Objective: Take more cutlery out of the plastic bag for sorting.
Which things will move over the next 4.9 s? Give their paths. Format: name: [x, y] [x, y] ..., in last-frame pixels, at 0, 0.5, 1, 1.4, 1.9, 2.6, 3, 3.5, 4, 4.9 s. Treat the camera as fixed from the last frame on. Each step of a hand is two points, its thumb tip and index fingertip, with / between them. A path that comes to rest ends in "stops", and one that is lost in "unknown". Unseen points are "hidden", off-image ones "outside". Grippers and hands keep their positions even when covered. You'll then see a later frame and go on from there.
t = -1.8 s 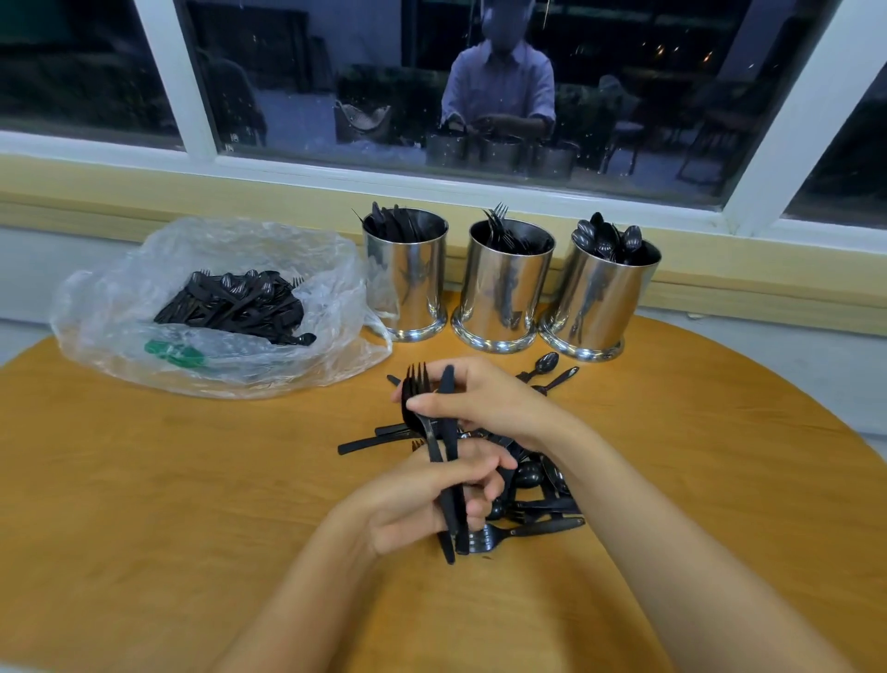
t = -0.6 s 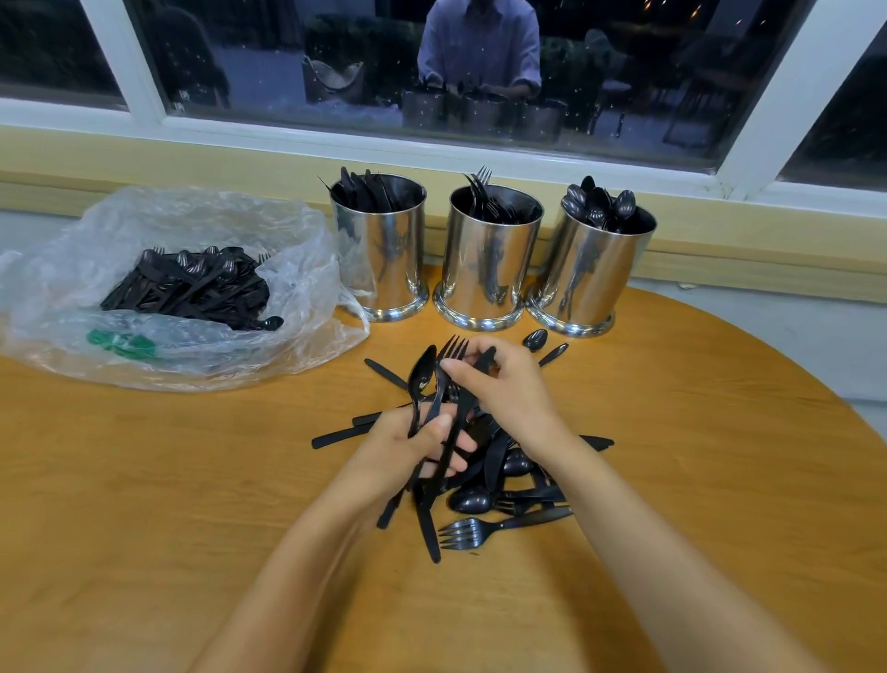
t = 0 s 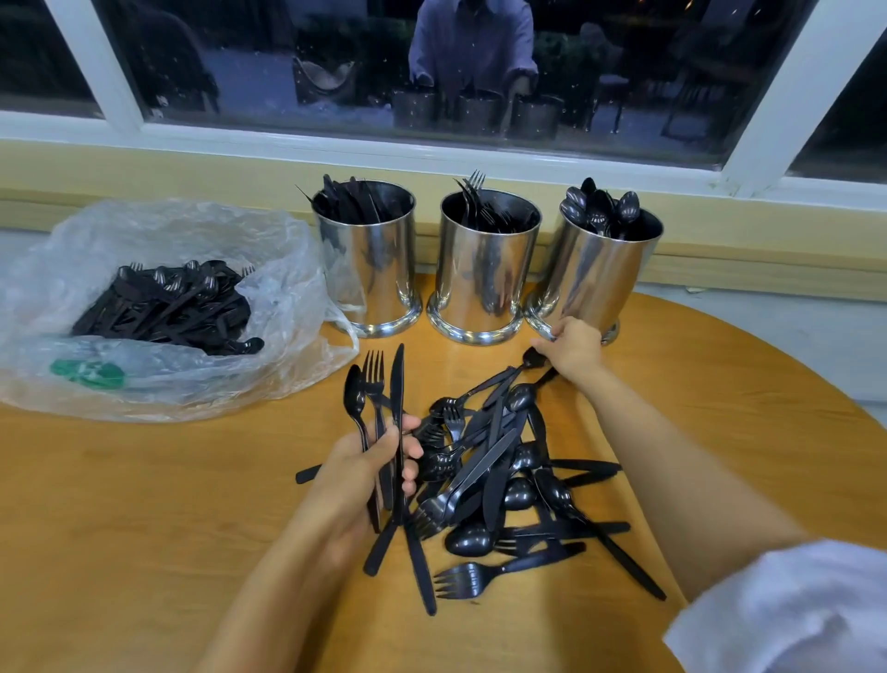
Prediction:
bunch of black plastic cutlery: [381, 430] [397, 436] [402, 463] [405, 456] [383, 455] [377, 437] [416, 450] [418, 460] [350, 431] [381, 443]
black plastic spoon: [516, 370] [476, 390] [413, 441] hidden hidden hidden hidden hidden hidden hidden
black plastic spoon: [534, 387] [534, 387] [534, 387] [534, 387] [534, 387] [522, 401] [446, 422] [433, 452] hidden hidden
left hand: [396, 425]/[423, 423] [412, 413]/[443, 425] [403, 417]/[458, 445] [424, 438]/[461, 448] [390, 440]/[415, 434] [385, 425]/[401, 422] [421, 427]/[451, 437] [434, 442]/[459, 446] [354, 414]/[382, 419] [390, 425]/[418, 426]
right hand: [536, 337]/[555, 336] [464, 313]/[458, 309] [406, 360]/[402, 359] [399, 364]/[406, 351] [406, 383]/[396, 378] [535, 385]/[517, 374] [459, 370]/[460, 375] [423, 395]/[426, 387] [522, 386]/[519, 380] [519, 416]/[513, 405]

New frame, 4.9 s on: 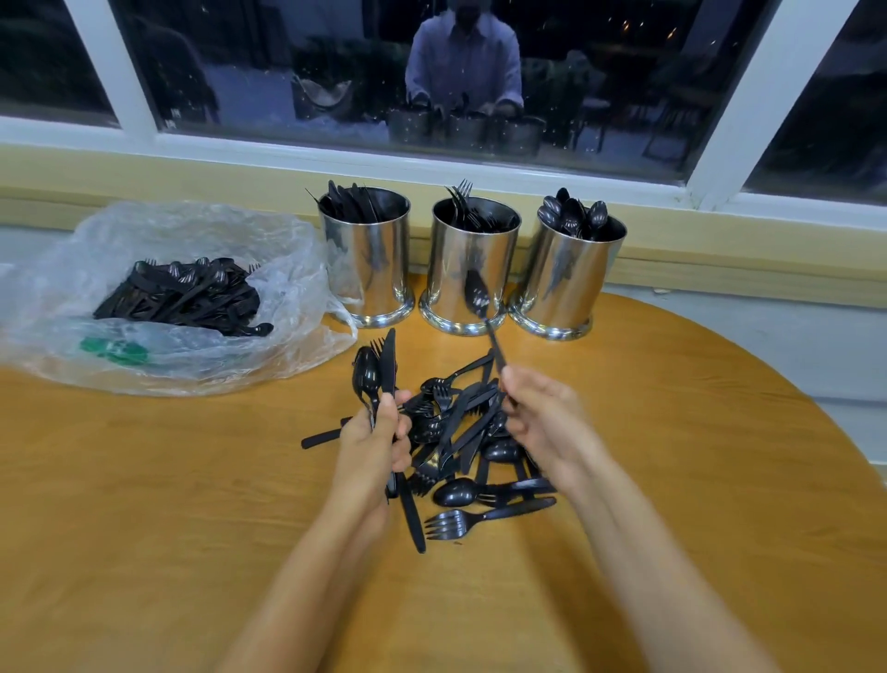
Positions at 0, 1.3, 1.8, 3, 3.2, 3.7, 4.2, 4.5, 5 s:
bunch of black plastic cutlery: [380, 405] [379, 462] [401, 453] [428, 456] [405, 461] [388, 468] [405, 456] [415, 454] [389, 445]
black plastic spoon: hidden [572, 464] [445, 449] hidden hidden hidden hidden hidden hidden
left hand: [387, 389]/[412, 393] [388, 444]/[418, 447] [444, 417]/[444, 435] [445, 450]/[470, 437] [430, 445]/[459, 450] [425, 441]/[452, 465] [425, 448]/[441, 441] [441, 451]/[450, 453] [410, 435]/[423, 421]
right hand: [498, 382]/[493, 375] [583, 487]/[596, 501] [474, 501]/[480, 495] [447, 401]/[455, 401] [451, 387]/[446, 382] [434, 393]/[440, 399] [467, 387]/[453, 390] [481, 405]/[478, 416] [567, 439]/[558, 416]

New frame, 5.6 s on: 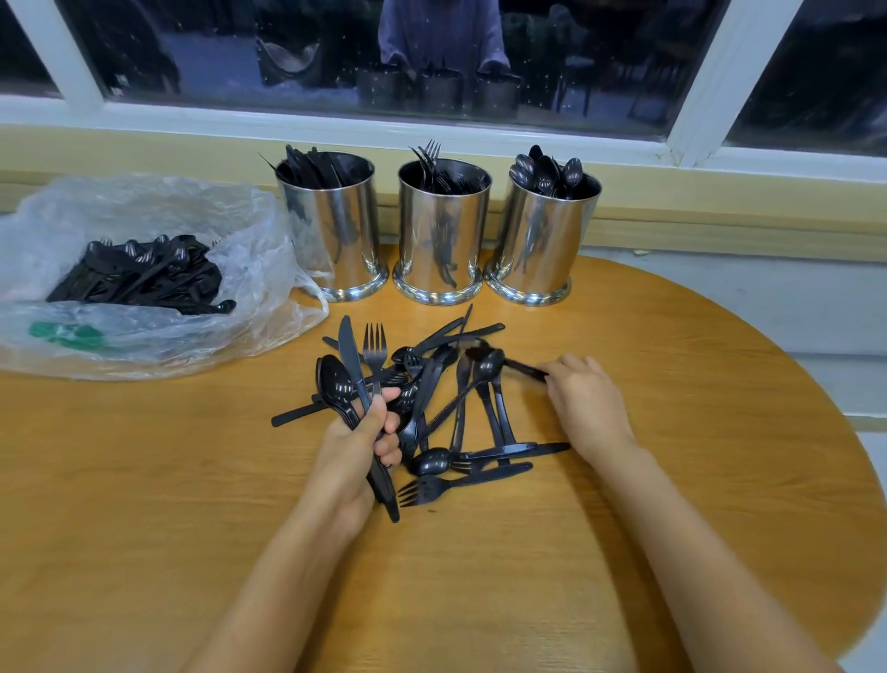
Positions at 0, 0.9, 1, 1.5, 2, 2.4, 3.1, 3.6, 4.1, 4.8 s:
bunch of black plastic cutlery: [359, 413] [342, 399] [332, 401] [350, 410] [341, 403] [344, 402] [397, 435] [398, 436] [403, 436] [390, 422]
black plastic spoon: [513, 365] [342, 392] [327, 392] hidden hidden hidden hidden hidden hidden hidden
black plastic spoon: [468, 390] [468, 390] [473, 424] [487, 404] [371, 407] [330, 430] hidden hidden hidden hidden
left hand: [381, 395]/[399, 390] [359, 370]/[385, 380] [344, 371]/[375, 388] [374, 384]/[395, 403] [389, 372]/[385, 387] [382, 372]/[392, 389] [444, 429]/[459, 446] [446, 437]/[455, 449] [448, 433]/[456, 445] [416, 400]/[442, 404]
right hand: [552, 374]/[538, 357] [425, 431]/[415, 421] [469, 408]/[460, 398] [488, 377]/[470, 361] [429, 428]/[422, 415] [383, 458]/[374, 440] [406, 349]/[403, 353] [412, 361]/[414, 361] [399, 354]/[405, 356] [407, 352]/[418, 345]

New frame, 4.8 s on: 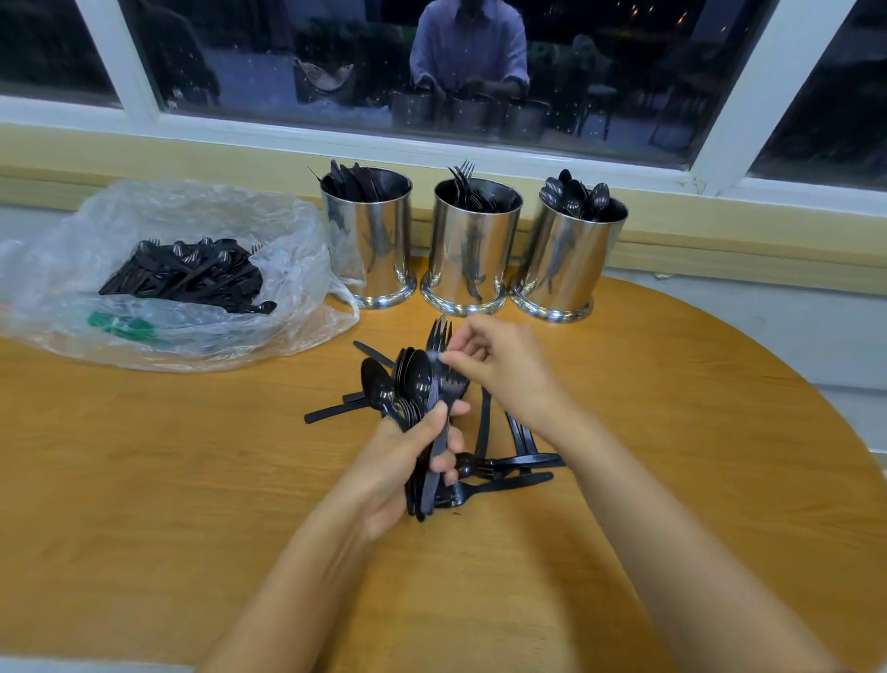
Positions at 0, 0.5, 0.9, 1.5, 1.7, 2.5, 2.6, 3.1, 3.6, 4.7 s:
bunch of black plastic cutlery: [423, 423] [414, 425] [380, 413] [330, 404] [327, 405] [334, 394] [328, 392] [331, 400] [335, 400] [345, 399]
black plastic spoon: hidden hidden hidden hidden hidden hidden hidden [442, 390] [439, 362] hidden
left hand: [450, 403]/[472, 409] [449, 419]/[466, 425] [398, 395]/[420, 411] [356, 387]/[377, 389] [353, 386]/[369, 382] [362, 364]/[373, 386] [351, 368]/[363, 382] [349, 380]/[364, 378] [361, 377]/[370, 380] [368, 366]/[384, 379]
right hand: [441, 358]/[452, 352] [451, 343]/[457, 355] [453, 347]/[448, 351] [454, 402]/[444, 393] [457, 384]/[454, 375] [380, 426]/[367, 399] [406, 409]/[393, 392] [474, 381]/[455, 357] [474, 360]/[459, 358] [525, 371]/[517, 357]

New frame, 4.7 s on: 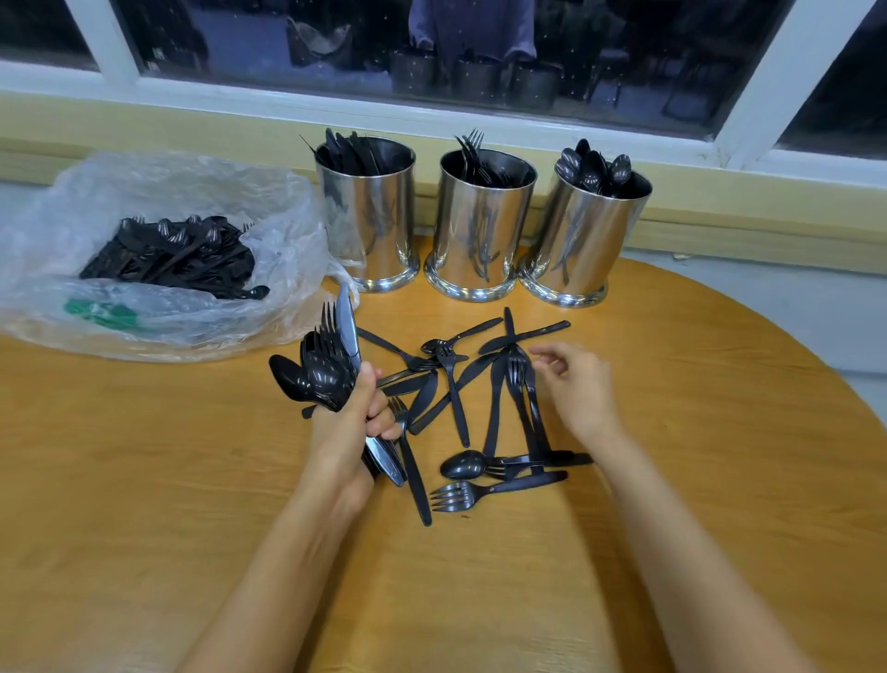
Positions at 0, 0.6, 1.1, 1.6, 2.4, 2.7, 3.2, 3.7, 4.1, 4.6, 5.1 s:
bunch of black plastic cutlery: [345, 395] [347, 389] [348, 395] [357, 399] [368, 397] [372, 396] [356, 394] [366, 400] [362, 389] [370, 396] [374, 396]
black plastic fork: [513, 350] [511, 358] [519, 364] [526, 376] [520, 317] [422, 351] [367, 380] hidden hidden hidden hidden
black plastic knife: [525, 336] [525, 336] [525, 337] [545, 350] [552, 327] [453, 378] [438, 358] [408, 363] [383, 368] hidden hidden
black plastic knife: [525, 420] [525, 420] [525, 420] [525, 420] [525, 420] [525, 420] [525, 420] [525, 420] [525, 420] [504, 387] [457, 359]
black plastic knife: [536, 412] [536, 412] [536, 412] [536, 412] [536, 412] [536, 412] [536, 412] [536, 412] [536, 412] [510, 381] [459, 356]
left hand: [370, 361]/[387, 374] [378, 359]/[390, 373] [382, 363]/[390, 378] [394, 370]/[395, 386] [405, 370]/[403, 395] [400, 358]/[420, 387] [391, 363]/[395, 380] [403, 375]/[416, 373] [391, 367]/[403, 368] [398, 372]/[411, 367] [408, 371]/[417, 387]
right hand: [538, 362]/[529, 347] [519, 322]/[503, 319] [548, 333]/[527, 327] [544, 364]/[538, 346] [539, 351]/[544, 348] [448, 405]/[453, 390] [473, 381]/[464, 365] [439, 393]/[442, 386] [505, 398]/[508, 381] [528, 400]/[527, 392] [469, 382]/[459, 357]

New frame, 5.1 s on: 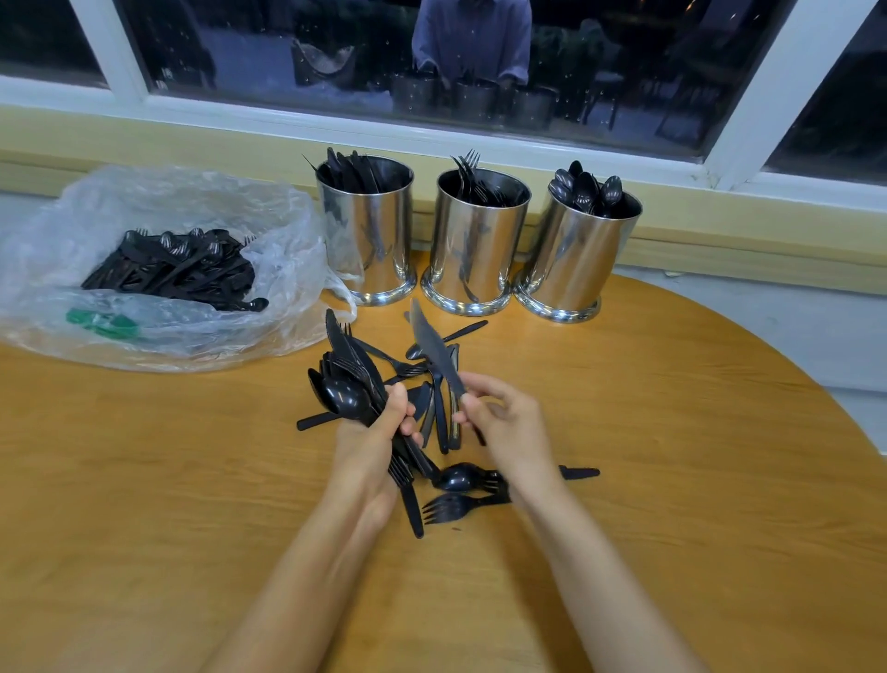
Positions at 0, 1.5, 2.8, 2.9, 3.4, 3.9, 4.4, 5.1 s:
bunch of black plastic cutlery: [369, 408] [304, 406] [309, 413] [313, 412] [312, 415] [275, 429] [321, 434] [357, 473]
black plastic fork: [389, 361] [354, 258] hidden hidden hidden hidden hidden hidden
black plastic fork: [439, 408] [439, 408] [449, 377] [443, 357] [333, 429] hidden hidden hidden
black plastic fork: [410, 502] [410, 502] [410, 502] [410, 502] [410, 502] [408, 450] [350, 438] hidden
black plastic spoon: [482, 477] [482, 477] [482, 477] [482, 477] [482, 477] [482, 477] [482, 477] [524, 477]
left hand: [403, 383]/[411, 400] [334, 369]/[343, 389] [336, 381]/[339, 403] [339, 378]/[346, 405] [351, 379]/[350, 397] [304, 387]/[306, 409] [343, 387]/[367, 415] [400, 429]/[395, 453]
right hand: [463, 395]/[453, 370] [399, 283]/[402, 274] [464, 395]/[459, 380] [459, 380]/[452, 363] [366, 445]/[356, 426] [415, 456]/[412, 438] [363, 444]/[368, 442] [544, 467]/[537, 453]

